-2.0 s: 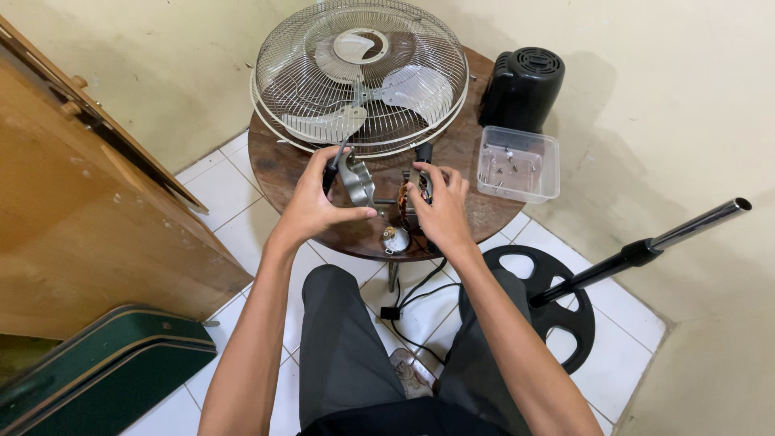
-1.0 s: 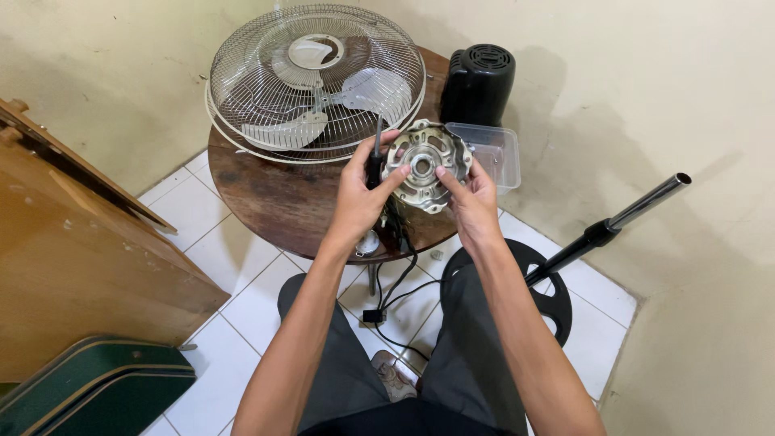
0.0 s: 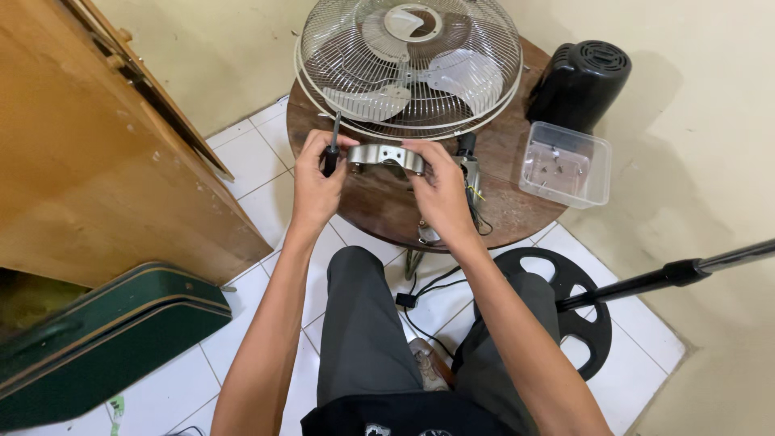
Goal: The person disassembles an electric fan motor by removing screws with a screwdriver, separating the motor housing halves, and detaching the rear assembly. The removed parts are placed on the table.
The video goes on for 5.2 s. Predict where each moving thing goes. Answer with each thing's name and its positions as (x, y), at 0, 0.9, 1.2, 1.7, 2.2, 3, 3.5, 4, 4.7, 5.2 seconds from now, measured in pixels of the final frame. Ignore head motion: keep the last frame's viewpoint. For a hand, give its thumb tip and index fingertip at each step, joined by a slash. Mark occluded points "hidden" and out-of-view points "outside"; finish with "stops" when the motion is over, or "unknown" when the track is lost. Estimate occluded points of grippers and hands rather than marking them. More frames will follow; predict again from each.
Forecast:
silver motor housing cover: (385, 157) (378, 178) (373, 175) (382, 175) stops
black-handled screwdriver: (332, 148) (354, 173) (348, 164) (404, 132) (535, 149) (545, 170) (544, 160) stops
left hand: (346, 162)/(352, 145) (352, 193)/(360, 170) (344, 185)/(353, 158) (414, 145)/(408, 123) (525, 162)/(536, 130) (527, 170)/(543, 159) (519, 141)/(536, 138) (454, 168)/(465, 157) (449, 168)/(460, 154) (437, 168)/(451, 156)
right hand: (410, 169)/(404, 145) (382, 189)/(392, 163) (373, 194)/(386, 162) (407, 169)/(408, 138) (523, 174)/(536, 147) (548, 170)/(551, 162) (529, 175)/(545, 157) (456, 197)/(478, 162) (474, 234)/(483, 173) (460, 231)/(487, 177)

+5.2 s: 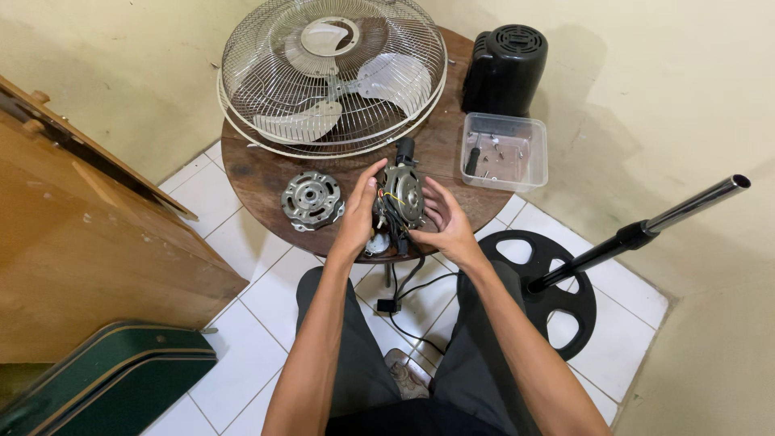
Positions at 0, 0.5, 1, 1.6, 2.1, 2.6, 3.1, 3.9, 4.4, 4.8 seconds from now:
fan motor assembly with wires: (401, 196) (402, 199) (398, 199) (399, 204) (398, 205) (397, 206) (383, 206) (362, 197) (369, 187) (376, 186)
left hand: (371, 179)/(385, 163) (367, 178)/(385, 165) (363, 186)/(377, 170) (372, 190)/(379, 168) (357, 182)/(377, 166) (383, 197)/(377, 171) (355, 190)/(359, 171) (328, 186)/(339, 172) (335, 174)/(351, 160) (341, 170)/(354, 157)
right hand: (409, 235)/(427, 177) (405, 240)/(436, 179) (403, 242)/(434, 181) (400, 246)/(436, 189) (400, 247)/(439, 188) (400, 249)/(433, 190) (387, 246)/(417, 186) (374, 236)/(395, 188) (374, 231)/(397, 188) (383, 228)/(406, 178)

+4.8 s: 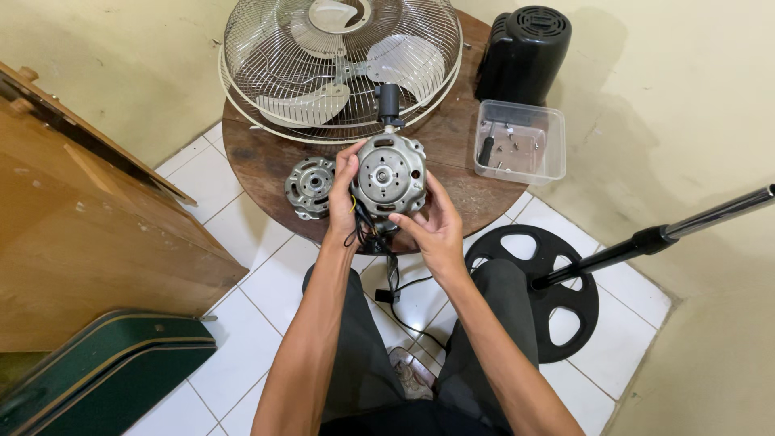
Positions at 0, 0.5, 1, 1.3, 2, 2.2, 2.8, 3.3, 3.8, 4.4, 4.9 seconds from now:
black-handled screwdriver: (488, 143) (488, 143) (488, 143) (488, 143) (488, 143) (488, 143) (488, 143) (495, 139) (506, 123) (455, 201) (456, 203)
fan motor assembly with wires: (389, 176) (389, 177) (396, 174) (402, 179) (402, 180) (401, 179) (400, 170) (400, 170) (400, 170) (403, 176) (404, 178)
left hand: (353, 157)/(366, 144) (362, 163)/(358, 147) (385, 158)/(372, 142) (397, 162)/(381, 147) (389, 166)/(383, 151) (388, 163)/(381, 148) (467, 136)/(471, 118) (492, 140)/(495, 126) (463, 125)/(464, 111) (409, 153)/(406, 134) (409, 154)/(407, 136)
right hand: (395, 220)/(421, 168) (398, 217)/(416, 165) (409, 214)/(426, 174) (427, 205)/(429, 187) (433, 201)/(436, 194) (432, 204)/(436, 184) (497, 146)/(500, 136) (485, 146)/(493, 133) (503, 136)/(492, 122) (448, 206)/(441, 189) (456, 209)/(445, 189)

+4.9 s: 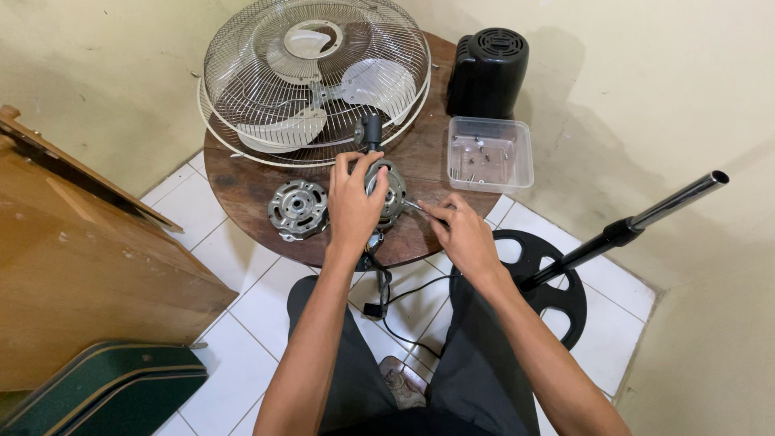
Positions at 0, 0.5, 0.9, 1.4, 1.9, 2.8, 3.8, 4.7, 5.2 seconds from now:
right hand: (433, 222)/(420, 203) (434, 224)/(420, 205) (430, 216)/(416, 202) (416, 210)/(427, 209) (415, 211)/(425, 209) (425, 212)/(422, 200) (443, 219)/(428, 201) (429, 208)/(420, 199) (426, 212)/(421, 199)

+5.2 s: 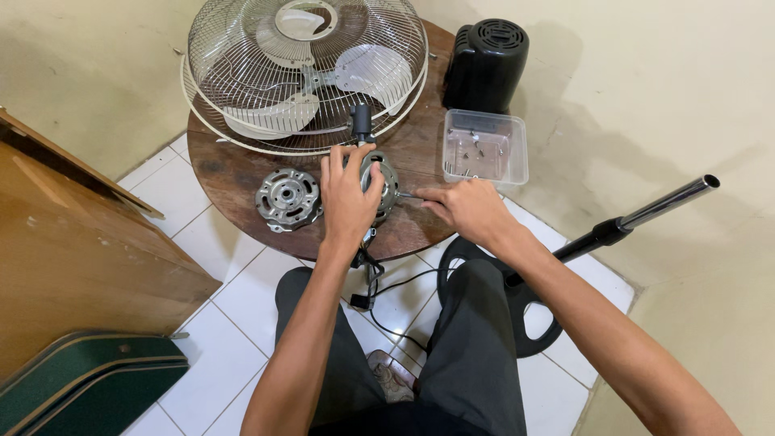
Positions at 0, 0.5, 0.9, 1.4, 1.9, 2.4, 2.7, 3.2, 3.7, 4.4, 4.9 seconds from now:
black-handled screwdriver: (427, 200) (430, 195) (430, 198) (430, 200) (429, 200) (427, 202) (424, 202) (429, 200) (437, 206) (438, 221) (448, 228)
fan motor assembly with wires: (369, 185) (369, 186) (369, 186) (371, 187) (369, 184) (370, 186) (370, 187) (372, 188) (388, 187) (392, 186) (399, 198)
left hand: (375, 168)/(371, 147) (375, 169)/(370, 147) (375, 170)/(372, 148) (380, 169)/(377, 149) (377, 166)/(373, 146) (379, 170)/(373, 149) (379, 171)/(373, 150) (388, 169)/(384, 149) (418, 165)/(416, 157) (423, 184)/(418, 161) (427, 181)/(422, 170)
right hand: (424, 207)/(418, 194) (445, 205)/(412, 188) (425, 204)/(419, 194) (425, 200)/(418, 200) (429, 208)/(419, 193) (429, 212)/(413, 194) (421, 207)/(414, 195) (420, 205)/(420, 199) (429, 210)/(430, 206) (429, 220)/(430, 212) (439, 229)/(436, 219)

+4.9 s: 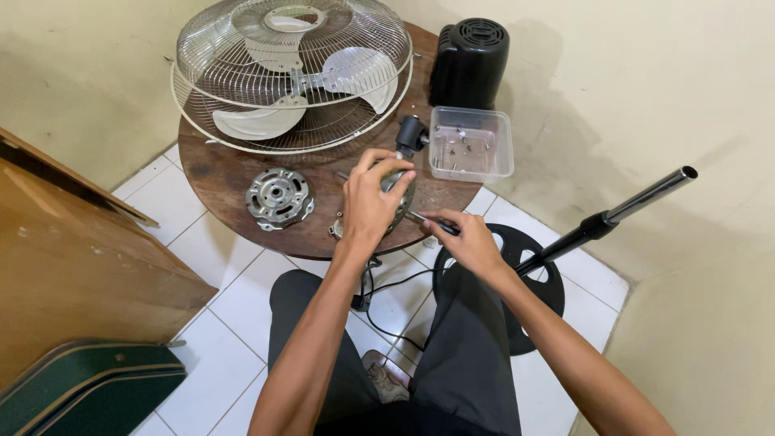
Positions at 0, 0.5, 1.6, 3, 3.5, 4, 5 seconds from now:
black-handled screwdriver: (436, 223) (448, 225) (446, 229) (442, 227) (439, 228) (453, 210) (456, 183)
fan motor assembly with wires: (386, 194) (393, 202) (392, 205) (392, 205) (390, 205) (389, 210) (394, 193)
left hand: (412, 176)/(408, 166) (400, 176)/(399, 163) (400, 176)/(399, 163) (403, 175)/(401, 164) (401, 180)/(398, 168) (408, 211)/(363, 167) (396, 219)/(404, 168)
right hand: (427, 224)/(424, 215) (443, 226)/(436, 216) (439, 229)/(437, 223) (434, 224)/(457, 234) (443, 234)/(443, 224) (433, 194)/(439, 205) (449, 167)/(429, 183)

